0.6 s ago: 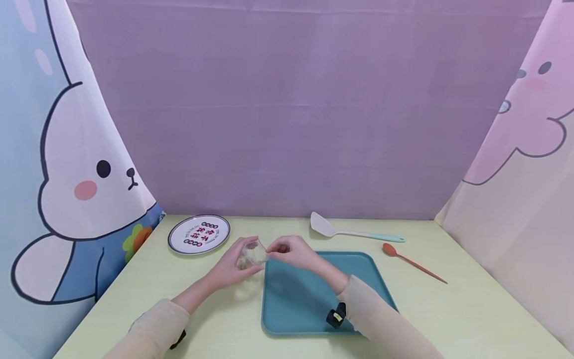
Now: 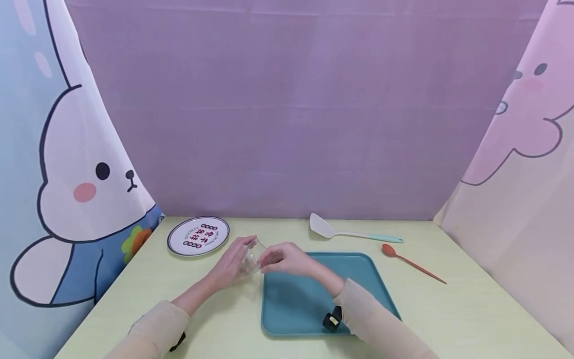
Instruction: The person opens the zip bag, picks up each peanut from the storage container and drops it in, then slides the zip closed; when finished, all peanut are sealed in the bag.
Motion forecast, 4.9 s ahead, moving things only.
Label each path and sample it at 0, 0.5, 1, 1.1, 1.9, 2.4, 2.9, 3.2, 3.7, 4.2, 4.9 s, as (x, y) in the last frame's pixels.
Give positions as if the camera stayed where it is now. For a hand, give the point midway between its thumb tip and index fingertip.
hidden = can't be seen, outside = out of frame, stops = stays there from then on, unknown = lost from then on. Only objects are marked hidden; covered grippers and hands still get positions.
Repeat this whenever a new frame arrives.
clear zip bag of peanuts: (251, 258) (247, 259) (250, 250) (258, 250) (293, 256) (299, 259) (298, 261) (297, 259) (293, 259) (273, 255) (237, 281)
left hand: (250, 243) (246, 240) (240, 225) (244, 227) (280, 236) (284, 238) (283, 240) (282, 239) (276, 241) (254, 240) (221, 256)
right hand: (258, 268) (258, 261) (266, 231) (272, 228) (298, 236) (289, 239) (293, 241) (300, 240) (310, 242) (290, 239) (253, 253)

